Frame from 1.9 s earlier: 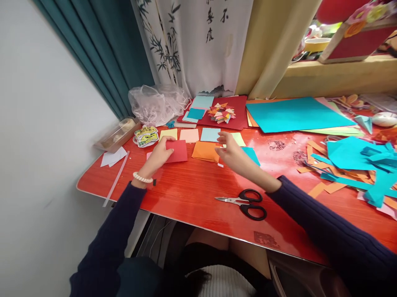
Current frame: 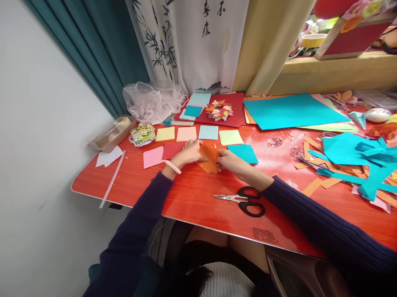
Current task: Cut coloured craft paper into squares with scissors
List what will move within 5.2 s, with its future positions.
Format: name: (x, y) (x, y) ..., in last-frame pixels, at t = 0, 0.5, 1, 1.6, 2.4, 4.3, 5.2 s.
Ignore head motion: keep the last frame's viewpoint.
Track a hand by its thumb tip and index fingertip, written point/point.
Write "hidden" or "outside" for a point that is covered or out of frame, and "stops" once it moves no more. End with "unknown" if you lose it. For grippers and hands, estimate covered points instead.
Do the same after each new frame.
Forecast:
stack of orange paper squares: (209, 157) (207, 141) (208, 145) (209, 147) (210, 150) (204, 146) (204, 146)
light green paper squares: (231, 137) (231, 137) (231, 137) (231, 137) (231, 137) (239, 127) (236, 123)
left hand: (208, 161)/(203, 147) (204, 143)/(200, 132) (204, 148)/(204, 130) (202, 152)/(211, 138) (205, 145)/(214, 138) unknown
right hand: (215, 164)/(210, 159) (218, 140)/(218, 136) (211, 153)/(212, 135) (211, 154)/(213, 138) (215, 149)/(218, 151) (241, 125)/(242, 118) (242, 129)/(240, 124)

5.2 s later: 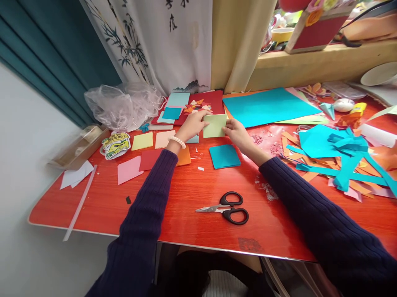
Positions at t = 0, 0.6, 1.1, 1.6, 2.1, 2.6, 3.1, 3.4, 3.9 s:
light green paper squares: (215, 125) (217, 134) (213, 132) stops
stack of teal paper squares: (225, 157) (225, 157) (227, 156) (225, 141) (225, 143) (224, 145) (218, 145) (215, 152) (206, 153)
left hand: (207, 124)/(212, 118) (217, 143)/(215, 134) (223, 161)/(221, 151) (221, 150)/(217, 133) (219, 151)/(215, 140) (217, 152)/(215, 142) unknown
right hand: (222, 130)/(219, 125) (236, 139)/(237, 138) (221, 140)/(228, 146) (228, 145)/(226, 137) (228, 150)/(233, 138) (228, 150)/(232, 143) (225, 150)/(224, 146) (222, 154)/(220, 154) (211, 154)/(212, 154)

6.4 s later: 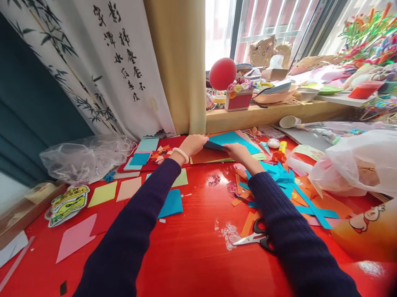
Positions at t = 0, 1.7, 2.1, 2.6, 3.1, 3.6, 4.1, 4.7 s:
large teal paper sheet: (220, 143) hidden (213, 141) (211, 148) (211, 150) (211, 150) (216, 135) (214, 145)

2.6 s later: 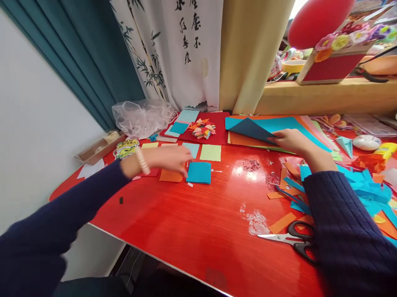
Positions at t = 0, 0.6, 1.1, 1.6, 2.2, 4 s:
large teal paper sheet: (257, 130) (255, 131) (255, 131) (271, 112) (266, 124) (266, 123)
large orange paper sheet: (248, 139) (248, 139) (248, 139) (248, 139) (267, 132) (326, 121)
left hand: (184, 178)/(188, 166) (171, 173)/(175, 166) (172, 175)/(176, 170) unknown
right hand: (269, 139)/(271, 142) (268, 141)/(274, 146) (268, 143)/(275, 147) (290, 124)/(285, 123) (278, 127)/(269, 124) (324, 128)/(322, 129)

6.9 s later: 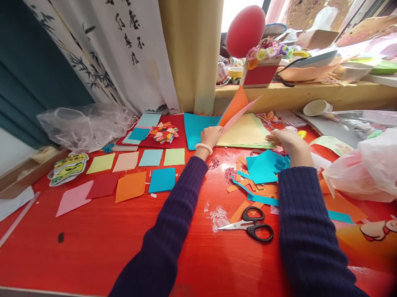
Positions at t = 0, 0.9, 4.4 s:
large orange paper sheet: (234, 106) (245, 116) hidden
large pink and yellow paper sheets: (243, 122) (246, 128) (169, 221)
left hand: (223, 129)/(222, 133) (227, 133)/(224, 135) (35, 175)/(111, 173)

